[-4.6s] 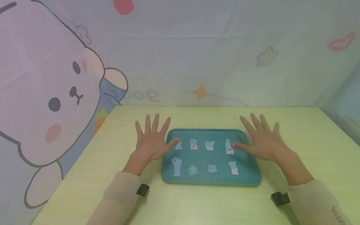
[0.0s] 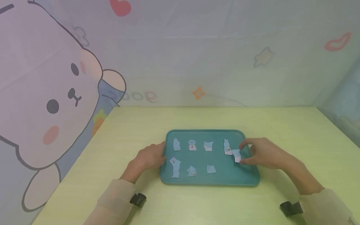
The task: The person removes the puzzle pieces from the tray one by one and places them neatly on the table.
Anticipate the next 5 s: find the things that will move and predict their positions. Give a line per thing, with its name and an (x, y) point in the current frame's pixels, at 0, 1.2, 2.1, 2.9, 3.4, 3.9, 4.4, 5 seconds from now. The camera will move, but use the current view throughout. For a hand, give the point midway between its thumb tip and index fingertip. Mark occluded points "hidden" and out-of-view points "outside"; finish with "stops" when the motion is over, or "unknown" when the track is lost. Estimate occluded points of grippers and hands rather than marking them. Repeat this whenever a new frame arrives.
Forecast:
light blue puzzle piece with pink edge: (237, 156) (249, 144) (254, 140) (252, 138) (252, 138) stops
right hand: (235, 154) (246, 143) (251, 140) (248, 137) stops

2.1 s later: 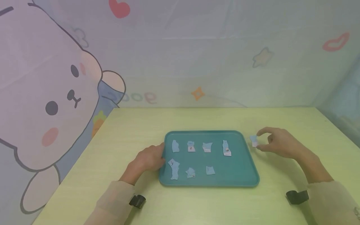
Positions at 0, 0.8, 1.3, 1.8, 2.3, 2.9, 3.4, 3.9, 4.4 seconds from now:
right hand: (251, 141) (248, 138) (248, 138) (247, 138) (246, 138) (247, 139) (246, 137) (238, 134) (225, 144)

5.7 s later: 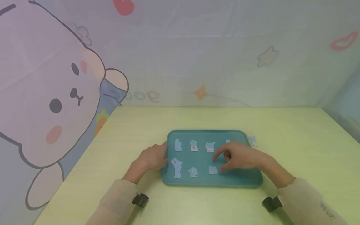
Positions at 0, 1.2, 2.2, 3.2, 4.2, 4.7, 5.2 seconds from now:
small square light blue puzzle piece: (213, 170) (213, 170) (212, 167) (223, 158) (236, 147) (241, 142) (249, 137)
right hand: (214, 163) (213, 167) (213, 164) (223, 155) (234, 145) (240, 141) (246, 137)

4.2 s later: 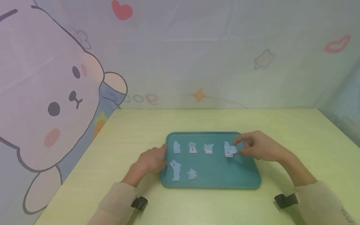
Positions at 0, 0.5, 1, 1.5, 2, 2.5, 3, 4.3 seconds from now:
small square light blue puzzle piece: (233, 150) (239, 145) (246, 140) (252, 138) (256, 137) (259, 139) (261, 141) (260, 144)
right hand: (231, 148) (237, 144) (244, 140) (249, 136) (253, 136) (256, 137) stops

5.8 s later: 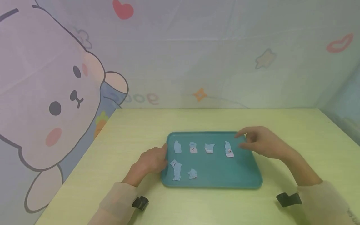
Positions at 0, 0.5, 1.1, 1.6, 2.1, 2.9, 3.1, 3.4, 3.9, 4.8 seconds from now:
right hand: (233, 141) (222, 146) (215, 149) (201, 155) (198, 161) (194, 168) (193, 169) (194, 169) (193, 170) (191, 170)

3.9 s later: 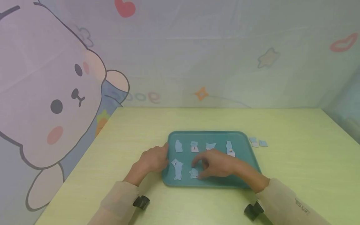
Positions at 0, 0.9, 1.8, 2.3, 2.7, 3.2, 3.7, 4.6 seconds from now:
star-like light blue puzzle piece: (194, 174) (192, 175) (195, 173) (198, 171) (201, 168) (209, 164) (216, 162) (232, 151)
right hand: (194, 170) (192, 170) (194, 170) (197, 168) (200, 165) (207, 162) (214, 159) (228, 150)

